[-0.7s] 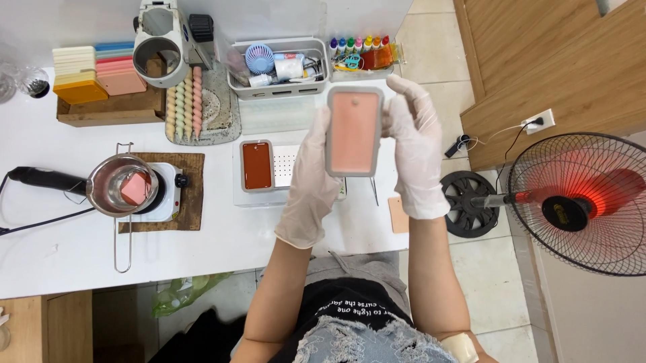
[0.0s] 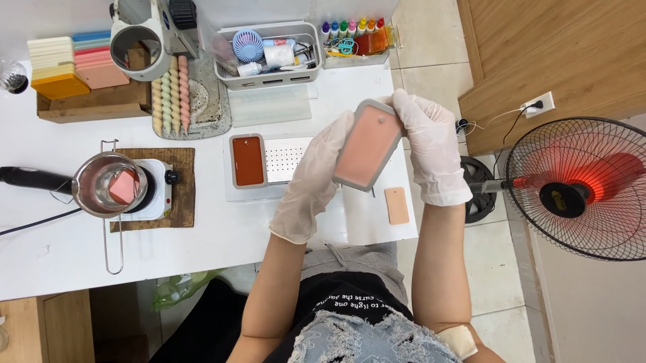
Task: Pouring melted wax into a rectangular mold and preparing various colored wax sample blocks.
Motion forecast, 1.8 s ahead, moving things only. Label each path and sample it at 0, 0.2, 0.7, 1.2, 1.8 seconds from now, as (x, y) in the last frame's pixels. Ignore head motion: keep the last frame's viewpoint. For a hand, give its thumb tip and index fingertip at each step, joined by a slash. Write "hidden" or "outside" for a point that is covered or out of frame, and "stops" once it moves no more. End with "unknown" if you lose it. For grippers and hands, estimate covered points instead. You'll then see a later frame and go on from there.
gray rectangular mold with pink wax: (367, 145) (370, 149) (373, 160) (368, 166) (335, 103)
left hand: (343, 117)/(360, 117) (345, 121)/(359, 119) (356, 123)/(372, 130) (332, 109)/(371, 136) (296, 98)/(330, 83)
right hand: (405, 94)/(385, 103) (398, 101)/(383, 106) (397, 114)/(389, 116) (385, 125)/(376, 126) (369, 111)/(366, 109)

